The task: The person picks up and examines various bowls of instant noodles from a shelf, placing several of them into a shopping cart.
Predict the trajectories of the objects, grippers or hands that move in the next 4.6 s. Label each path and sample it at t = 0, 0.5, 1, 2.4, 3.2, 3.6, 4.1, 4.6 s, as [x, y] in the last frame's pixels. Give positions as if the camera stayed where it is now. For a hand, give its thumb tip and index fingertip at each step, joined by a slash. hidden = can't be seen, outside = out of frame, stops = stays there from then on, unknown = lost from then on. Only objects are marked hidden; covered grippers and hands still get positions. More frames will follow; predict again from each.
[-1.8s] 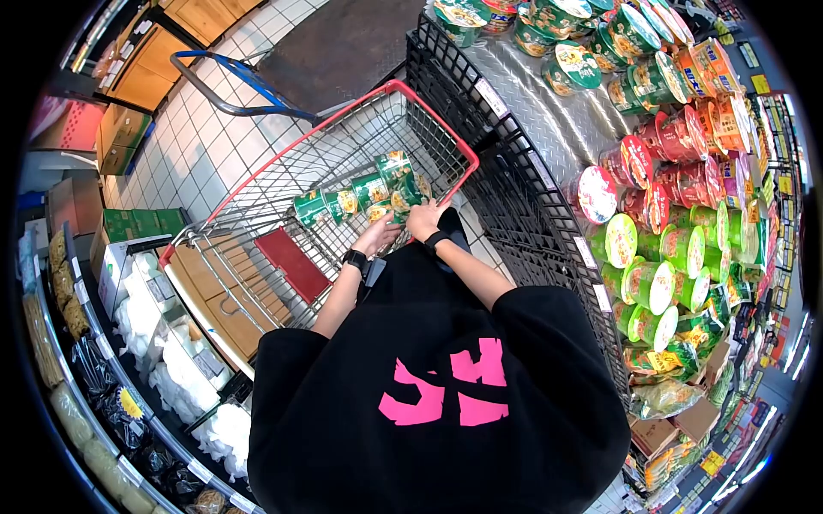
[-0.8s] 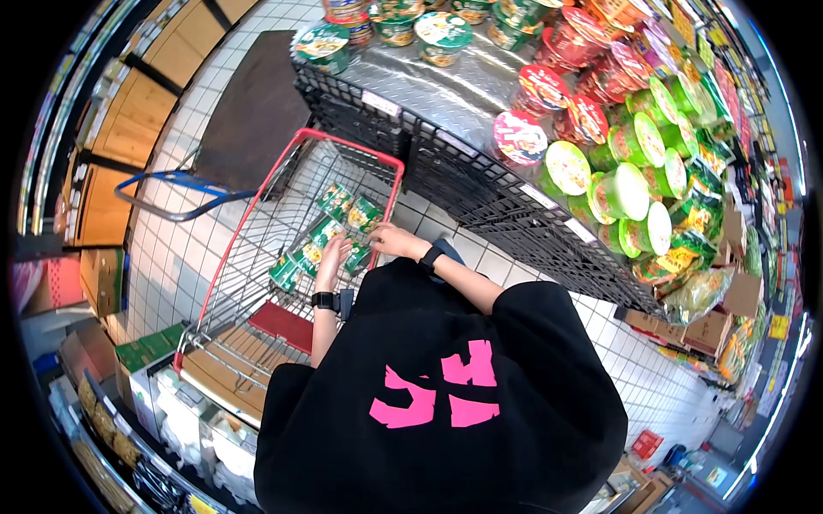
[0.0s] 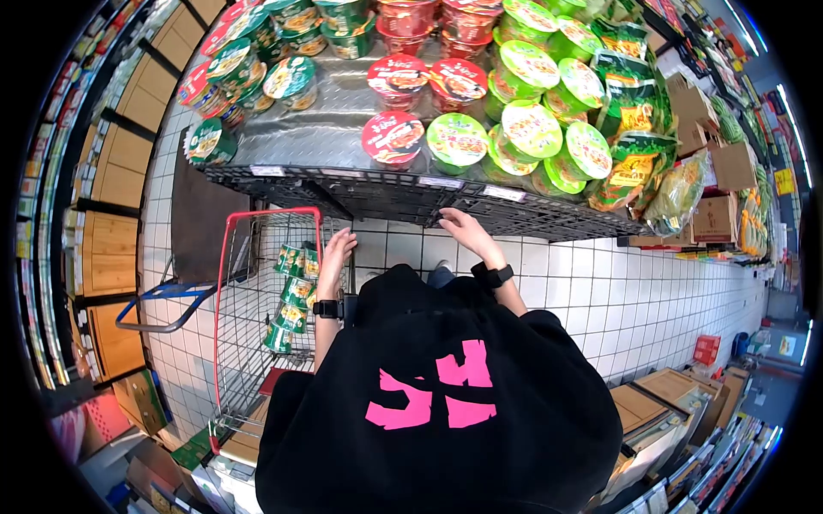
light green instant noodle bowl: [530, 128] [530, 128] [530, 128] [533, 141] [460, 174] [379, 207] [290, 273] [252, 333]
left hand: [344, 231]/[350, 226] [419, 196]/[423, 188] [491, 167]/[489, 154] [523, 158]/[507, 133] [448, 208]/[429, 184] [364, 244]/[345, 224] [276, 303]/[271, 290] [250, 364]/[255, 352]
right hand: [442, 219]/[442, 208] [513, 208]/[512, 196] [552, 190]/[553, 173] [551, 170]/[563, 142] [489, 199]/[493, 155] [418, 217]/[410, 180] [328, 270]/[317, 240] [268, 322]/[253, 299]

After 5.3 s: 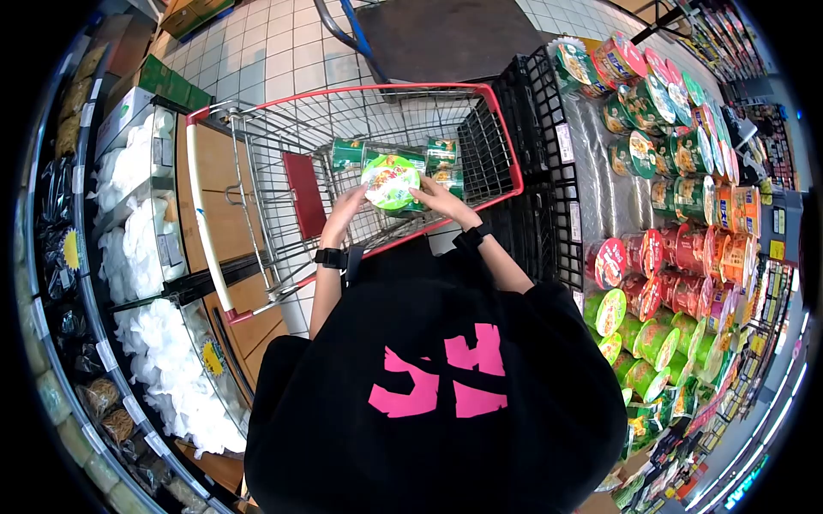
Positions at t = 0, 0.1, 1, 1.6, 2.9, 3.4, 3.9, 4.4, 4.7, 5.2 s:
light green instant noodle bowl: [391, 182] [388, 186] [399, 199] [402, 193] [359, 212] stops
left hand: [365, 180]/[368, 185] [361, 182]/[365, 188] [379, 197]/[382, 205] [390, 189]/[389, 196] [377, 172]/[381, 169] [427, 173]/[431, 169] [506, 206]/[507, 199] [553, 267]/[554, 261] [566, 299]/[565, 293] [566, 334]/[566, 326]
right hand: [410, 186]/[415, 172] [406, 190]/[413, 177] [411, 198]/[420, 187] [414, 197]/[424, 192] [445, 189]/[441, 186] [541, 222]/[541, 210] [584, 292]/[586, 280] [593, 345]/[594, 335] [590, 369]/[593, 359] [582, 387]/[585, 378]

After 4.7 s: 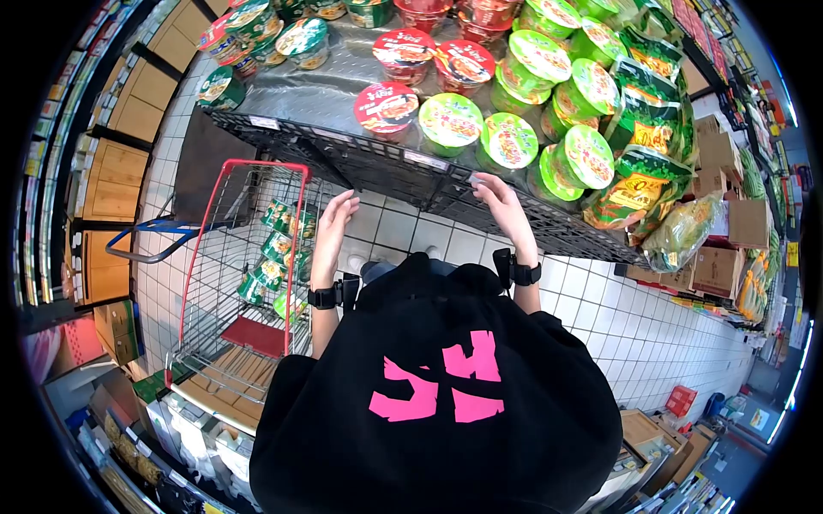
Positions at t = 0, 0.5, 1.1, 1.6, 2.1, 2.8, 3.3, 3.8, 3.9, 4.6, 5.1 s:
light green instant noodle bowl: [450, 122] [450, 122] [450, 122] [450, 122] [451, 121] [449, 116] [451, 120] [454, 153] [455, 162] [417, 219] [370, 235]
left hand: [346, 198]/[353, 189] [398, 206]/[402, 197] [405, 172]/[408, 167] [412, 126]/[415, 124] [426, 110]/[426, 113] [417, 109]/[418, 109] [408, 120]/[413, 113] [408, 163]/[414, 151] [410, 175]/[415, 161] [378, 255]/[380, 239] [335, 280]/[335, 263]
right hand: [479, 184]/[476, 172] [516, 198]/[511, 188] [503, 177]/[501, 162] [481, 137]/[491, 121] [475, 117]/[485, 113] [475, 114]/[481, 107] [487, 123]/[490, 105] [494, 157]/[493, 135] [495, 167]/[493, 143] [456, 217]/[448, 189] [404, 224]/[392, 197]

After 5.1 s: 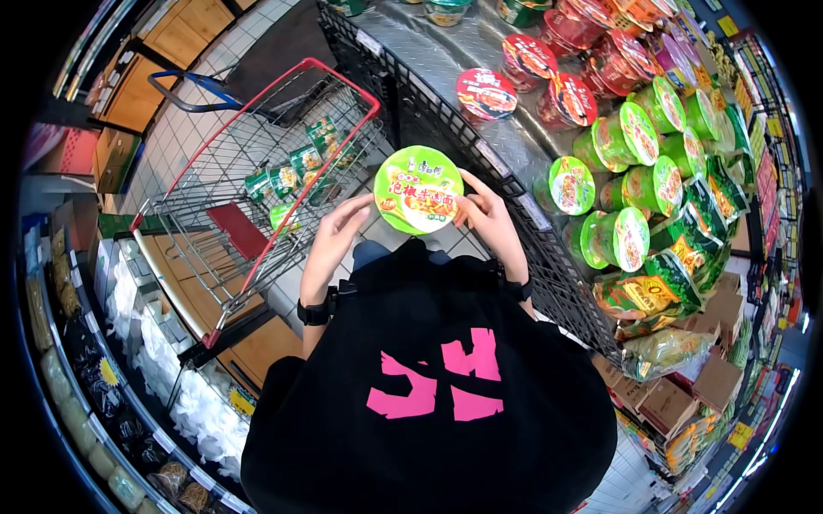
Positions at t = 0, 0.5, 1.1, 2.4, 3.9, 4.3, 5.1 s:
light green instant noodle bowl: [418, 190] [346, 177] [256, 187] [280, 157] [291, 138] stops
left hand: [366, 209]/[375, 195] [289, 197]/[299, 184] [208, 213]/[217, 200] [254, 161]/[261, 164] [267, 171]/[275, 171] [256, 167]/[265, 166] [241, 196]/[249, 190]
right hand: [458, 197]/[459, 169] [377, 178]/[381, 151] [267, 179]/[271, 159] [279, 146]/[286, 139] [302, 140]/[308, 145] [306, 136]/[310, 138] [333, 140]/[334, 133]

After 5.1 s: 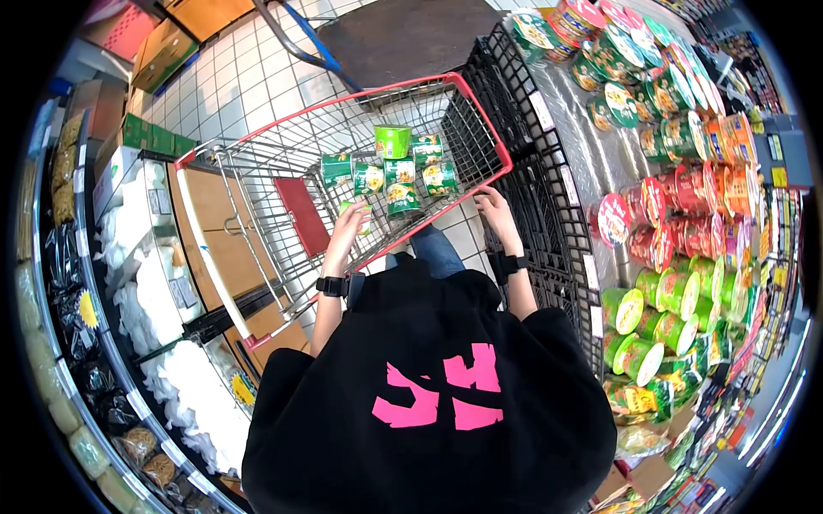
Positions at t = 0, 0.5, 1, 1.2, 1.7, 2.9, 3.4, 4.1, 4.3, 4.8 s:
left hand: [359, 207]/[366, 200] [377, 227]/[385, 219] [446, 243]/[452, 235] [479, 266]/[485, 257] [522, 317]/[525, 307] [597, 329]/[596, 324] [629, 299]/[630, 295] [636, 297]/[635, 291] stops
right hand: [479, 195]/[478, 184] [512, 244]/[511, 232] [556, 294]/[558, 282] [569, 322]/[571, 311] [575, 373]/[579, 363] [600, 377]/[608, 369] [614, 342]/[623, 337] [626, 330]/[631, 330] [630, 330]/[633, 330] [639, 329]/[644, 323]

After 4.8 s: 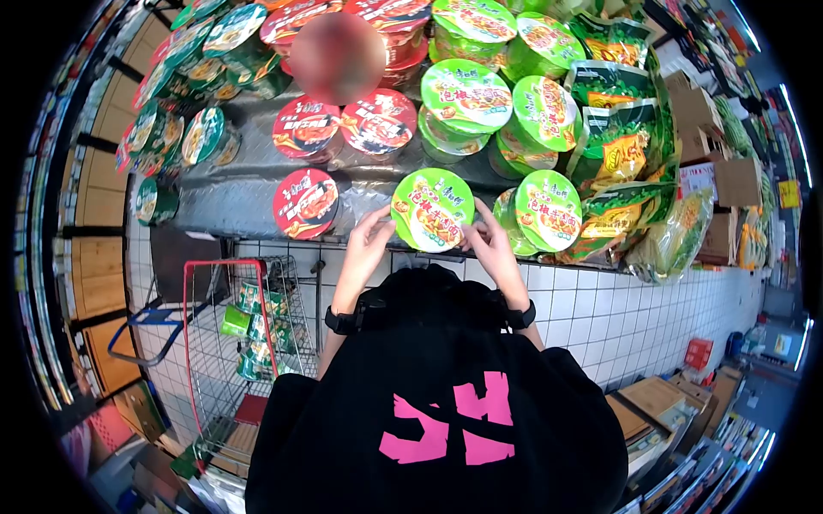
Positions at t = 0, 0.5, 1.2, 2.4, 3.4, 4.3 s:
light green instant noodle bowl: [432, 209] [404, 242] [375, 315] [278, 403] [270, 443] [245, 388]
left hand: [394, 223]/[394, 206] [368, 276]/[364, 257] [355, 357]/[349, 344] [278, 438]/[274, 428] [283, 467]/[276, 463] [237, 408]/[246, 403]
right hand: [463, 224]/[472, 197] [446, 247]/[440, 211] [405, 300]/[386, 277] [282, 397]/[265, 382] [261, 439]/[248, 430] [237, 382]/[234, 372]

